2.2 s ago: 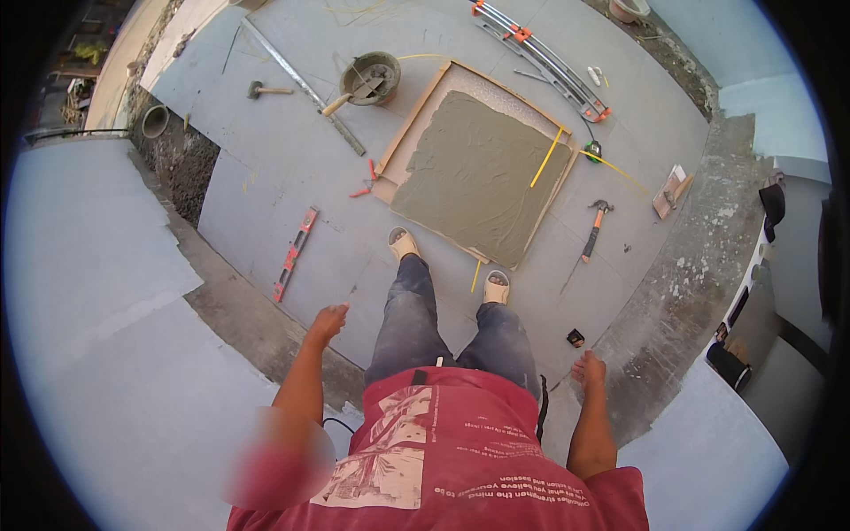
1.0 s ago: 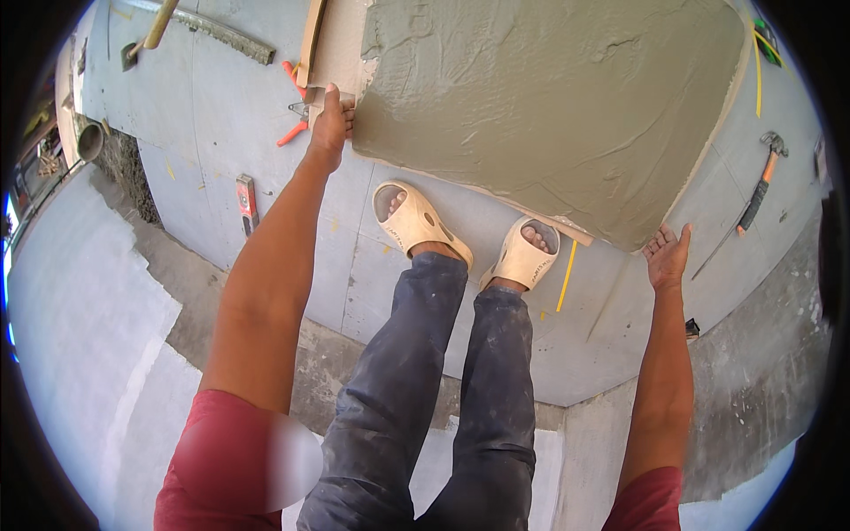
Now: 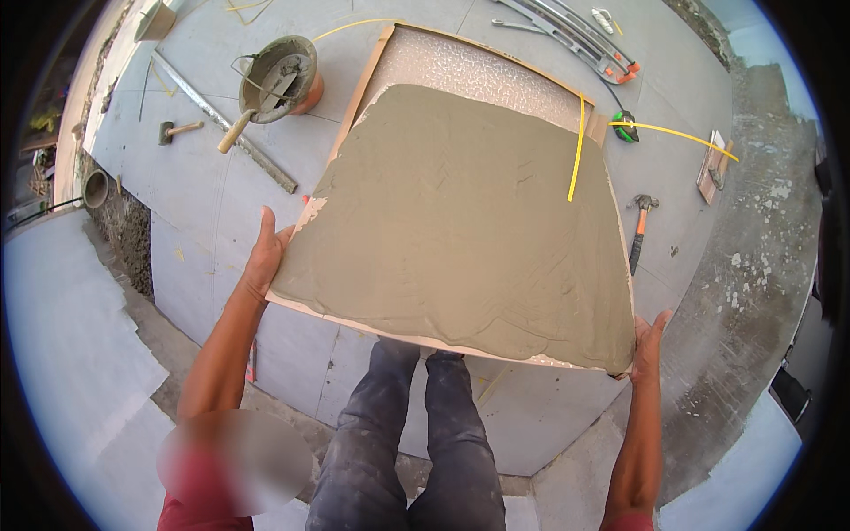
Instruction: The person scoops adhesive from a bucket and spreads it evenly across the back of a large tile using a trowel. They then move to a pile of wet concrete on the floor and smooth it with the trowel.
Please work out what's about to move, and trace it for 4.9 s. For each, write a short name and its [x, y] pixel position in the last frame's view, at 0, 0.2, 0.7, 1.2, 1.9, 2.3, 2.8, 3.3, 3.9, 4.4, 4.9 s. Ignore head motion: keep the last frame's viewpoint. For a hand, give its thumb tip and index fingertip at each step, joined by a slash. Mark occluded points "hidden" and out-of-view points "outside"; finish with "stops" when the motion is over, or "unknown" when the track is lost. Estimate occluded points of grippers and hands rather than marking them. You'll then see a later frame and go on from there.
large tile fully coated with adhesive: [458, 219] [441, 335] [233, 472] [26, 314] hidden hidden hidden hidden outside outside outside
left hand: [266, 207]/[322, 227] [203, 314]/[286, 334] [161, 422]/[223, 435] [87, 390]/[120, 382] [28, 284]/[56, 281] [46, 127]/[72, 126] unknown
right hand: [669, 310]/[616, 308] [692, 380]/[622, 390] [691, 385]/[600, 417] unknown

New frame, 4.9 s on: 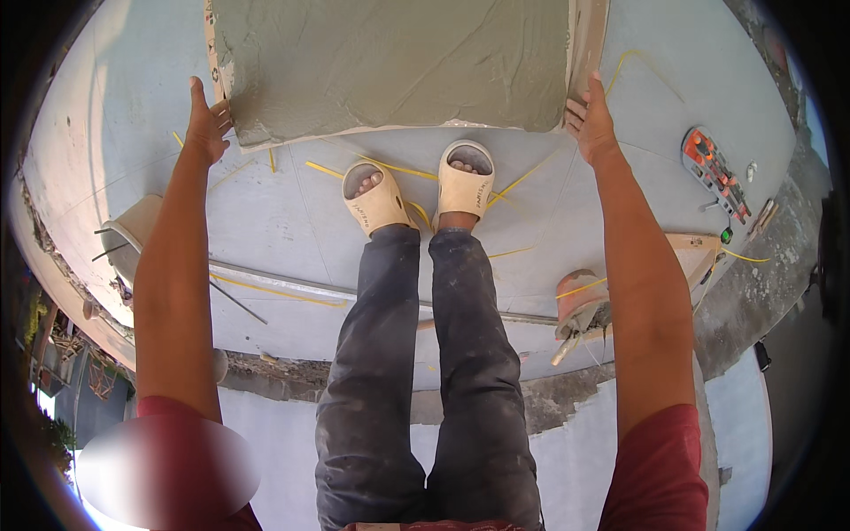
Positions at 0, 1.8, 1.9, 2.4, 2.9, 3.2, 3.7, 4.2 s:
large tile with beige textured back: [691, 259] [691, 259] [691, 259] [691, 259] [691, 259] [691, 259] [645, 282] [653, 276]
adhesive bucket with wire handle: [582, 305] [576, 301] [573, 303] [556, 312] [532, 338] stops
wooden-handled trowel: [571, 344] [571, 344] [571, 344] [568, 341] [545, 362] stops
shallow cardboard tile box: [693, 243] [693, 243] [693, 243] [693, 243] [693, 243] [611, 286] [606, 273] [621, 252]
left hand: [190, 78]/[224, 103] [651, 332]/[634, 311] [659, 315]/[642, 295] [689, 232]/[677, 209] [664, 262]/[660, 244] [656, 234]/[652, 220] [657, 203]/[653, 191] [659, 204]/[653, 194]
right hand: [594, 71]/[583, 94] [588, 344]/[574, 333] [587, 345]/[575, 333] [566, 357]/[560, 360] [547, 373]/[540, 374] [603, 314]/[606, 318] [585, 309]/[581, 309] [587, 305]/[579, 310]

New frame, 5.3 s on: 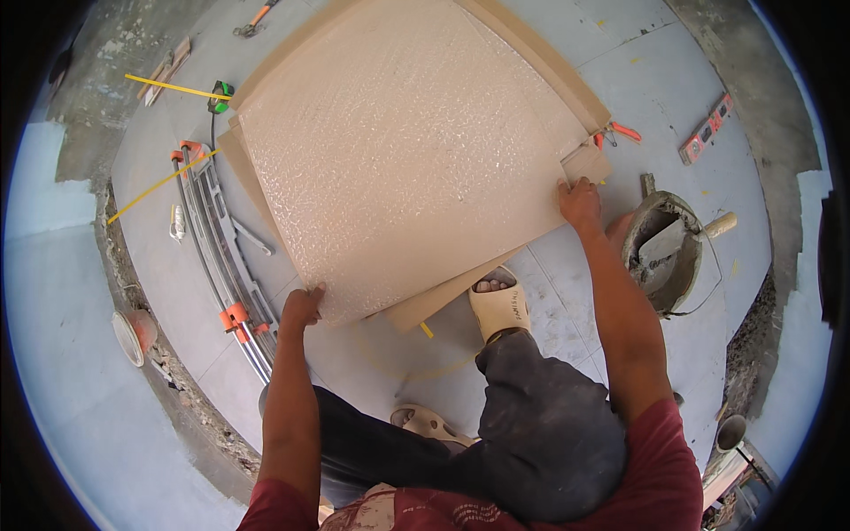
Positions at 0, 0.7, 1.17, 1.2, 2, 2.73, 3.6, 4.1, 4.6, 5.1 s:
wooden-handled trowel: [688, 236] [688, 236] [673, 236] [672, 236] [687, 263] [666, 272] [658, 275] [655, 277] [667, 266] [454, 160]
left hand: [324, 283]/[316, 306] [311, 283]/[297, 298] [313, 283]/[296, 294] [313, 283]/[296, 294] [311, 284]/[298, 296] [313, 283]/[297, 296] [315, 285]/[301, 296] [313, 285]/[297, 296] [315, 287]/[300, 299] [325, 286]/[308, 298]
right hand: [560, 183]/[578, 184] [692, 273]/[689, 284] [712, 229]/[712, 222] [712, 231]/[712, 223] [708, 299]/[709, 290] [679, 307]/[684, 305] [665, 300]/[673, 303] [665, 306]/[668, 309] [676, 312]/[672, 306] [493, 213]/[498, 192]

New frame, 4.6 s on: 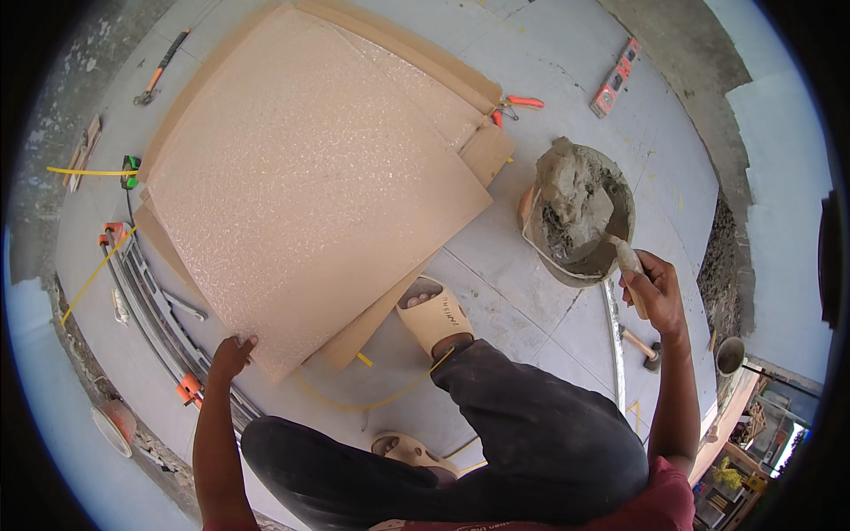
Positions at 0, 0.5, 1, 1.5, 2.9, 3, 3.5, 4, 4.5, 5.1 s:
wooden-handled trowel: [604, 228] [346, 181] [339, 173] [365, 192] [665, 255] [646, 255] [664, 282] [631, 267] [639, 225] [621, 200]
right hand: [626, 274]/[621, 269] [400, 224]/[400, 201] [394, 229]/[393, 205] [414, 263]/[418, 236] [651, 297]/[648, 293] [653, 284]/[637, 289] [664, 326]/[665, 329] [654, 296]/[652, 300] [665, 248]/[665, 243] [647, 218]/[645, 209]

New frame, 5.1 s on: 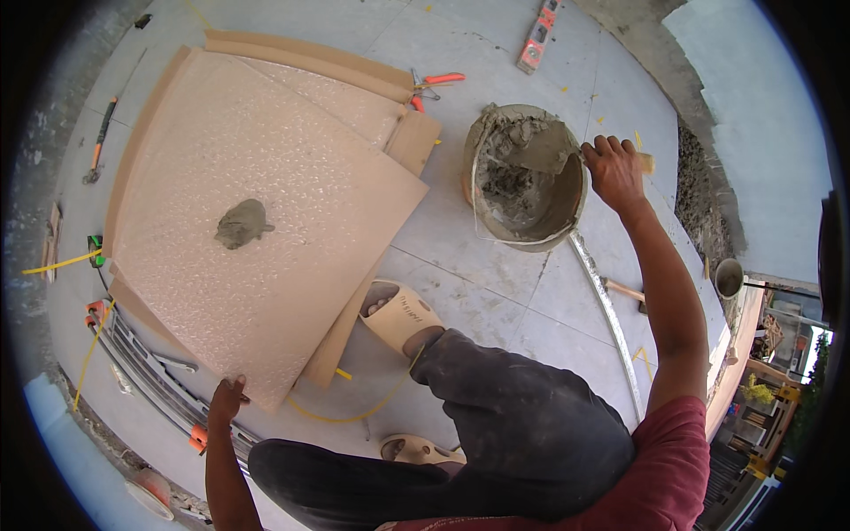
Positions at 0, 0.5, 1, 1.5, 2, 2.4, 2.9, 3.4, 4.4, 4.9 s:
large tile with beige textured back: [255, 219] [253, 217] [242, 231] [233, 224] [231, 231] [238, 232] [230, 233] [235, 233] [226, 225] [226, 225]
wooden-handled trowel: [558, 150] [571, 161] [266, 238] [261, 198] [264, 264] [207, 226] [275, 259] [228, 203] [224, 120] [243, 129]
left hand: [241, 377]/[232, 384] [247, 374]/[243, 389] [254, 371]/[244, 382] [257, 372]/[244, 384] [250, 376]/[244, 378] [246, 384]/[235, 383] [270, 395]/[226, 385] [225, 370]/[218, 370] [225, 363]/[218, 369] [224, 359]/[218, 367]
right hand: [592, 161]/[589, 152] [594, 187]/[598, 167] [329, 249]/[312, 229] [282, 195]/[302, 197] [286, 263]/[294, 245] [229, 222]/[244, 202] [292, 249]/[319, 245] [265, 211]/[273, 190] [233, 120]/[263, 118] [263, 138]/[291, 140]

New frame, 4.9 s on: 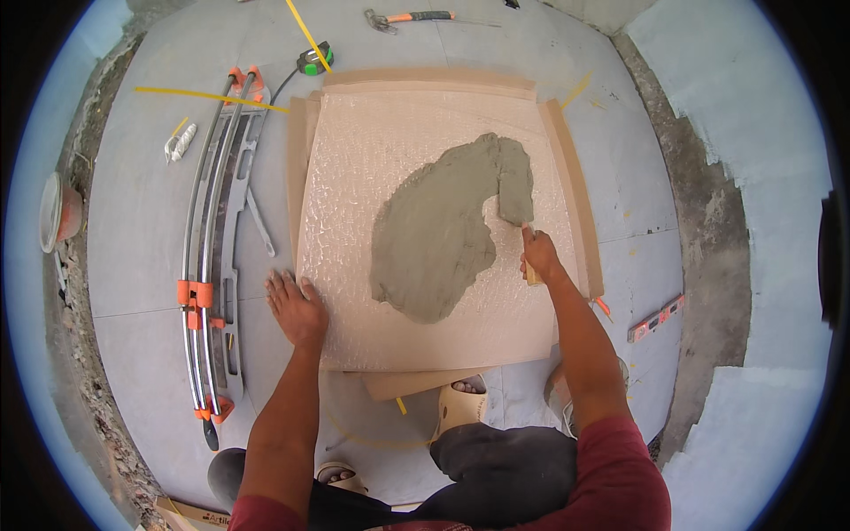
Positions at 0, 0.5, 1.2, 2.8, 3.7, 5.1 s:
wooden-handled trowel: [518, 199] [532, 188] [392, 153] [371, 183] [371, 125] [354, 195]
right hand: [524, 225]/[526, 243] [529, 199]/[530, 208] [414, 178]/[429, 170] [399, 196]/[408, 184] [394, 137]/[402, 126] [387, 208]/[397, 200]

